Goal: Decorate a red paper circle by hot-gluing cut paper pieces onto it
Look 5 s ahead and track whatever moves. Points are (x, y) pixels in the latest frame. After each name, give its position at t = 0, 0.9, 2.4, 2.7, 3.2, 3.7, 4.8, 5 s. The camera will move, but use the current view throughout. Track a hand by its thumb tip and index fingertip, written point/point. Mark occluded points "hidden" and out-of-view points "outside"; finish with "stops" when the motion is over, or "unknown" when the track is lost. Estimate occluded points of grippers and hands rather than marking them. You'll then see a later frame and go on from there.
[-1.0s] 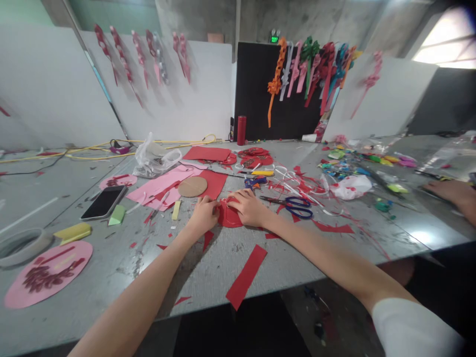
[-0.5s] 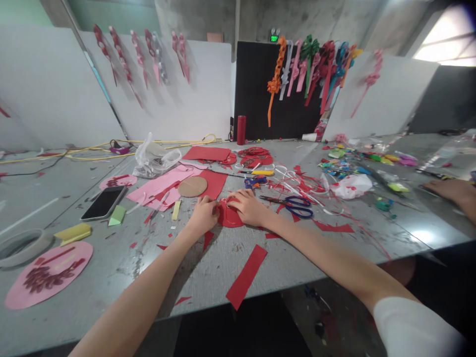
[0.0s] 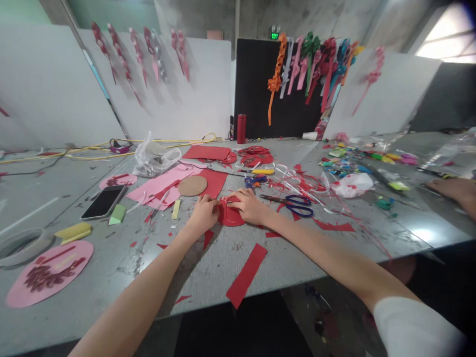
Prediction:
blue hot glue gun: (253, 181) (251, 184) (249, 177) (243, 183) (241, 185) stops
right hand: (238, 207)/(227, 208) (262, 186)/(254, 175) (251, 182)/(254, 177) (245, 190)/(247, 182) (245, 191)/(245, 182) stops

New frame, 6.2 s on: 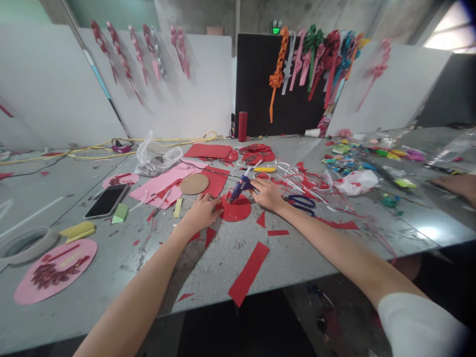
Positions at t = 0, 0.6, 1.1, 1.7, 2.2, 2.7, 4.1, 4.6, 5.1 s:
blue hot glue gun: (242, 186) (246, 180) (243, 184) (248, 179) stops
small red paper cutout: hidden hidden hidden hidden hidden (152, 196) (222, 198) (226, 199) (226, 199)
left hand: (221, 210)/(222, 205) (221, 210)/(221, 205) (221, 210)/(222, 205) (221, 210)/(222, 205) (201, 194)/(205, 189) (153, 195)/(153, 195) (224, 198)/(224, 199) stops

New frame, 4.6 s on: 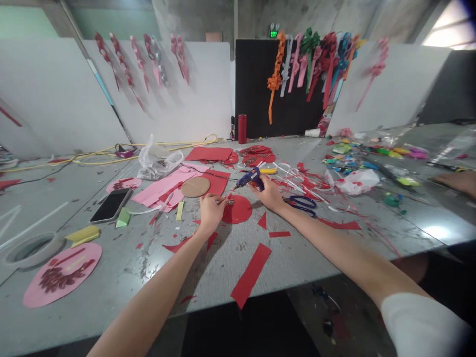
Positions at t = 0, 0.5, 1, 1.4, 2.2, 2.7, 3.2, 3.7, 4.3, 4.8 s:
blue hot glue gun: (250, 178) (250, 178) (250, 178) (251, 178) (250, 178) (250, 178) (251, 177) (248, 181) (246, 183) (243, 187)
left hand: (226, 199)/(226, 201) (227, 200)/(227, 202) (230, 201)/(231, 204) (219, 207)/(229, 202) (218, 211)/(234, 206) (218, 211)/(233, 207) (211, 206)/(224, 201) (212, 207)/(222, 204) (218, 205)/(222, 203) (221, 207)/(223, 204)

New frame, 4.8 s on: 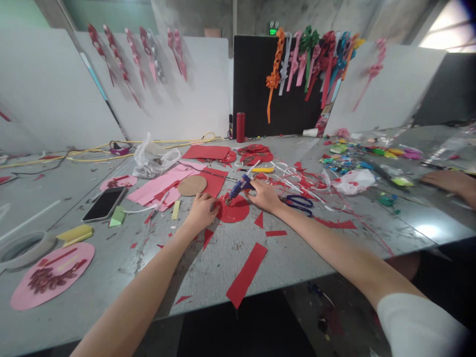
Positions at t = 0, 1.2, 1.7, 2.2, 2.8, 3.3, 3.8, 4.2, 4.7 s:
left hand: (218, 205)/(220, 203) (218, 205)/(220, 204) (218, 206)/(220, 204) (218, 205)/(221, 204) (218, 206)/(221, 204) (218, 206)/(220, 204) (216, 203)/(219, 201) (170, 205)/(171, 206) (173, 211)/(173, 211)

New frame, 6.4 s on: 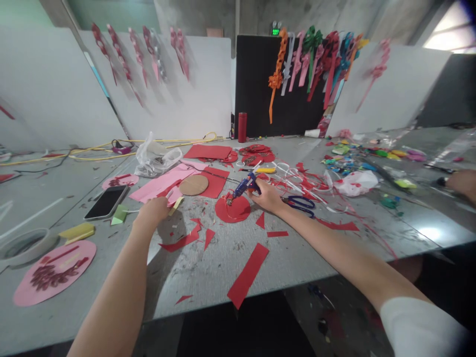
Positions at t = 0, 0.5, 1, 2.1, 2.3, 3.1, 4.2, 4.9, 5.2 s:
small red paper cutout: hidden hidden hidden (166, 200) (172, 190) (223, 200) (226, 200) stops
left hand: (165, 208)/(165, 207) (170, 205)/(169, 206) (168, 211)/(162, 211) (172, 204)/(165, 203) (177, 198)/(178, 198) (221, 204)/(224, 203) (224, 203)/(228, 203) stops

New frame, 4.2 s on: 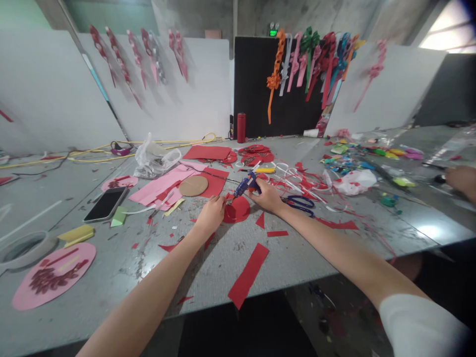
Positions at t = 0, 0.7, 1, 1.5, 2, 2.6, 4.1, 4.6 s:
left hand: (224, 204)/(227, 204) (224, 205)/(229, 202) (222, 205)/(229, 203) (216, 209)/(231, 206) (212, 209)/(228, 207) (214, 211)/(232, 208) (218, 206)/(221, 204) (218, 207)/(221, 205)

